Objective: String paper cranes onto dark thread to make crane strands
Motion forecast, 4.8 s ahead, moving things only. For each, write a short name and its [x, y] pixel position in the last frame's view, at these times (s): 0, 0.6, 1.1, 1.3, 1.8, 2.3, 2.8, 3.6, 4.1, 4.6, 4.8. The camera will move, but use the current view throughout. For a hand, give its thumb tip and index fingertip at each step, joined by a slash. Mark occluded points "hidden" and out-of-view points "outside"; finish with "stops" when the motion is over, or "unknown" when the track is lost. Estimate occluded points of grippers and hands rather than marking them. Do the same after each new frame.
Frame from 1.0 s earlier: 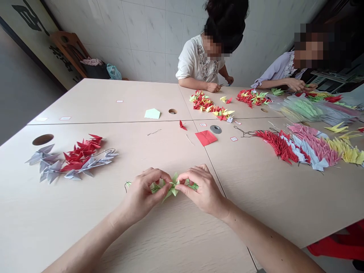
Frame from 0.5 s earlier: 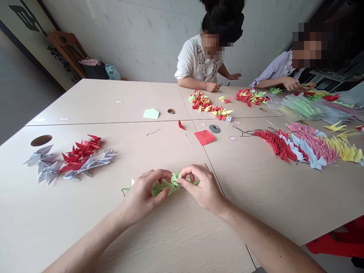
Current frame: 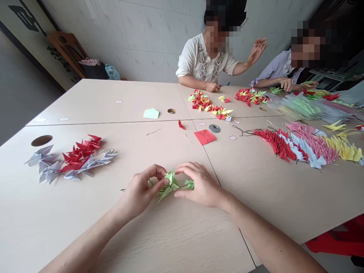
left hand: [168, 178]/[165, 180] [174, 194]/[176, 178] [165, 186]/[167, 183] [167, 185]/[168, 182] [159, 188]/[164, 171] [156, 188]/[163, 178] [162, 193]/[164, 175] [174, 191]/[167, 191] [169, 179]/[166, 183] [173, 178]/[169, 180] [174, 176]/[168, 182]
right hand: [176, 193]/[175, 178] [198, 169]/[199, 175] [202, 170]/[195, 168] [181, 184]/[173, 179] [175, 182]/[171, 179] [177, 183]/[165, 182] [181, 179]/[175, 176] [185, 187]/[188, 192] [184, 183]/[191, 192] [178, 186]/[180, 193] [178, 185]/[180, 192]

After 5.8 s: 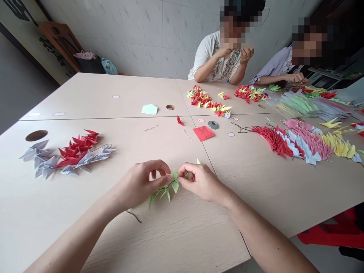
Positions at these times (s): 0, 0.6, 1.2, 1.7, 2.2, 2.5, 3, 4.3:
left hand: [171, 176]/[168, 179] [165, 178]/[164, 181] [165, 177]/[165, 181] [169, 183]/[168, 180] [161, 183]/[162, 185] [162, 184]/[161, 188] [162, 185]/[162, 189] [161, 185]/[157, 184]
right hand: [180, 179]/[181, 183] [178, 173]/[179, 176] [174, 183]/[178, 174] [179, 177]/[180, 179] [182, 180]/[178, 180] [178, 181]/[178, 183] [174, 183]/[170, 178] [175, 176]/[173, 173]

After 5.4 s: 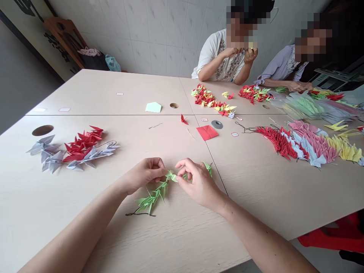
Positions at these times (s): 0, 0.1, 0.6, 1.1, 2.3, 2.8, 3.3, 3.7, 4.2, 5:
left hand: [171, 172]/[163, 174] [173, 173]/[163, 174] [173, 168]/[170, 171] [174, 172]/[169, 174] [171, 180]/[172, 181] [169, 177]/[172, 179] [171, 190]/[171, 170] [163, 189]/[166, 166] [157, 187]/[167, 172] [159, 192]/[168, 178]
right hand: [179, 178]/[177, 171] [178, 176]/[177, 170] [181, 173]/[182, 177] [182, 170]/[182, 174] [184, 174]/[184, 175] [187, 175]/[184, 178] [184, 172]/[183, 173] [174, 175]/[170, 178] [174, 178]/[168, 180] [183, 174]/[177, 178]

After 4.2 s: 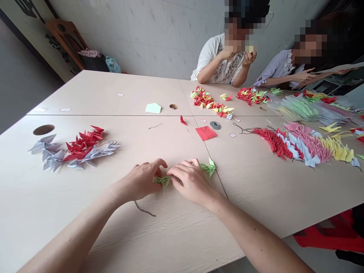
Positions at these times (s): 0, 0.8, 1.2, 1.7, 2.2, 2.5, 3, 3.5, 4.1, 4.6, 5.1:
strand of green paper cranes on dark thread: [169, 178] [174, 177] [175, 180] [175, 176] [175, 174] [175, 174] [178, 175] [179, 178] [179, 180] [179, 179] [179, 175]
left hand: [157, 185]/[166, 171] [159, 190]/[167, 177] [172, 177]/[173, 175] [176, 173]/[168, 176] [171, 169]/[164, 172] [173, 167]/[167, 171] [177, 163]/[177, 164] [181, 173]/[176, 180] [181, 176]/[176, 181] [181, 173]/[175, 178] [180, 170]/[174, 175]
right hand: [174, 176]/[168, 178] [183, 173]/[177, 176] [185, 177]/[177, 180] [181, 174]/[187, 180] [181, 175]/[185, 184] [182, 173]/[187, 182] [181, 170]/[183, 175] [181, 170]/[179, 173] [181, 174]/[180, 176] [184, 173]/[181, 175] [184, 170]/[182, 173]

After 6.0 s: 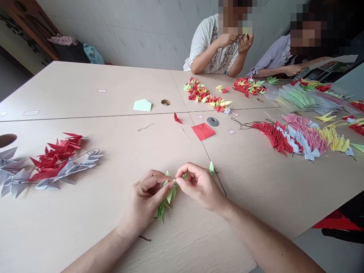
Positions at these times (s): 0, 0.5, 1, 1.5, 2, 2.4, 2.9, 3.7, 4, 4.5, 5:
strand of green paper cranes on dark thread: [174, 187] [174, 188] [174, 188] [172, 187] [170, 181] [174, 171] [179, 175] [176, 179] [175, 180] [176, 184] [176, 185]
left hand: [172, 184]/[175, 184] [174, 185]/[175, 184] [173, 183]/[176, 183] [168, 180]/[167, 187] [161, 168]/[166, 171] [161, 171]/[161, 158] [167, 186]/[165, 181] [170, 179]/[165, 186] [165, 173]/[160, 182] [171, 178]/[163, 182] [173, 183]/[171, 187]
right hand: [178, 181]/[179, 182] [176, 183]/[180, 185] [177, 183]/[179, 179] [175, 184]/[176, 184] [179, 177]/[177, 174] [190, 169]/[188, 166] [182, 181]/[179, 182] [177, 185]/[182, 191] [177, 182]/[181, 190] [178, 186]/[178, 181] [180, 184]/[181, 188]

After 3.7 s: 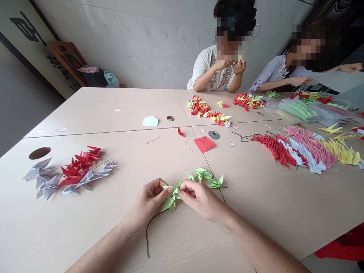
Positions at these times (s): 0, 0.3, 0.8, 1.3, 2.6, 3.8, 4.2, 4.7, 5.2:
left hand: [173, 187]/[169, 193] [169, 182]/[165, 190] [174, 186]/[168, 190] [176, 191]/[175, 195] [175, 197]/[176, 189] [173, 199]/[172, 200] [175, 194]/[174, 198] [173, 193]/[171, 196] [172, 197]/[170, 199]
right hand: [180, 193]/[184, 199] [180, 191]/[184, 198] [180, 194]/[181, 189] [182, 192]/[183, 196] [183, 187]/[183, 183] [187, 189]/[182, 188] [184, 191]/[179, 191] [184, 185]/[181, 188] [188, 188]/[189, 193]

